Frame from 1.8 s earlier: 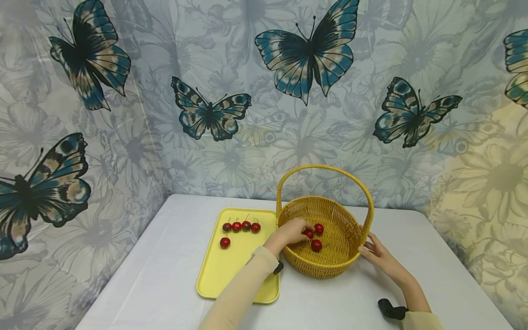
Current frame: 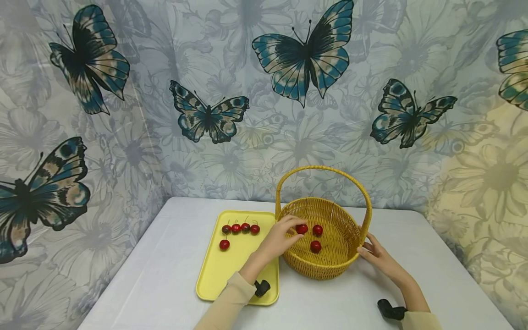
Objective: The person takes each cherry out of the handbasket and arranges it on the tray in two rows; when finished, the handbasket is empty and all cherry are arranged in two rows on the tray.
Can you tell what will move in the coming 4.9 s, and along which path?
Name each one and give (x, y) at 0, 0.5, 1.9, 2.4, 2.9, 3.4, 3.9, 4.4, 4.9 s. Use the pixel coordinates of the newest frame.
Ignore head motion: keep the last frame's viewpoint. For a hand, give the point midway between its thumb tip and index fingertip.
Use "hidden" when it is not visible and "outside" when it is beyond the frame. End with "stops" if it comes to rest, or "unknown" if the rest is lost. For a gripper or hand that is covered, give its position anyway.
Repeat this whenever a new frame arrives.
red cherry: (302, 228) (292, 232) (253, 227) (243, 226) (240, 225) (239, 228) (237, 236) (236, 243) (234, 244)
left hand: (313, 229) (304, 233) (264, 226) (254, 224) (250, 225) (249, 228) (248, 237) (247, 244) (245, 246)

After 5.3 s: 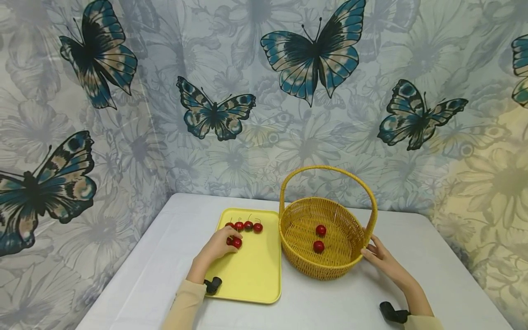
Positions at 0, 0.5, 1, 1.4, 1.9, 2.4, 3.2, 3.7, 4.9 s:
left hand: (247, 245) (248, 241) (260, 239) (277, 244) (296, 247) (313, 247) (325, 247) stops

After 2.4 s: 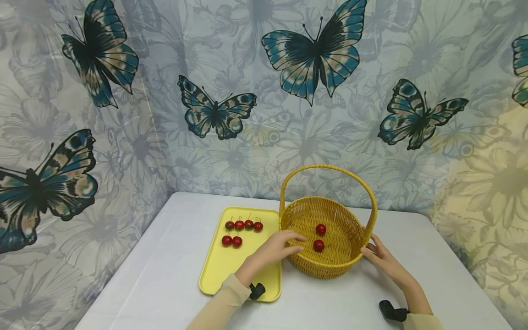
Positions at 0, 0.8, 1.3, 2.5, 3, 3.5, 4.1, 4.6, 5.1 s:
red cherry: (318, 245) (318, 245) (318, 245) (319, 246) (320, 243) (325, 238) (321, 234) (312, 235) (299, 237)
left hand: (313, 245) (325, 246) (328, 244) (327, 247) (330, 247) (333, 240) (330, 236) (321, 237) (306, 239)

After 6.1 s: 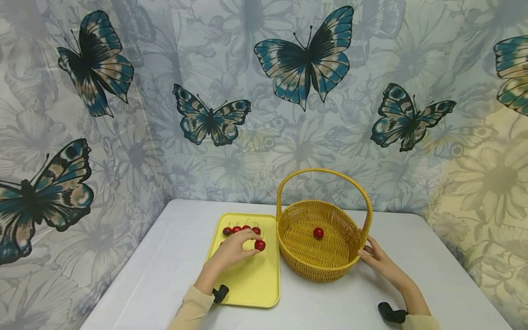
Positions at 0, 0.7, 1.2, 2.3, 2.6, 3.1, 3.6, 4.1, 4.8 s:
red cherry: (260, 245) (245, 246) (244, 246) hidden hidden hidden (244, 247) stops
left hand: (267, 247) (253, 248) (253, 249) (270, 240) (280, 236) (297, 236) (308, 242) (318, 245) (324, 237)

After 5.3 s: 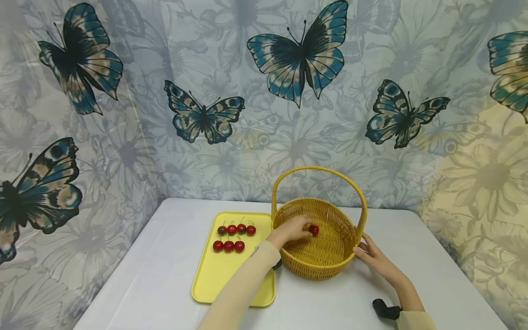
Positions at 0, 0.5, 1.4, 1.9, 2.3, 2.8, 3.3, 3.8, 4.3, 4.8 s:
red cherry: (314, 230) (313, 234) (311, 233) (311, 232) (310, 232) (306, 230) (303, 231) (298, 232) (284, 235) (271, 235)
left hand: (322, 231) (323, 234) (323, 234) (322, 234) (322, 233) (318, 232) (314, 234) (310, 234) (296, 236) (281, 237)

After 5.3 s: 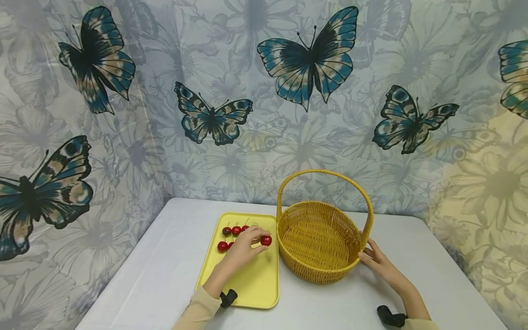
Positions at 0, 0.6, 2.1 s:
red cherry: (266, 240) (258, 243) (254, 248)
left hand: (277, 242) (268, 245) (264, 250)

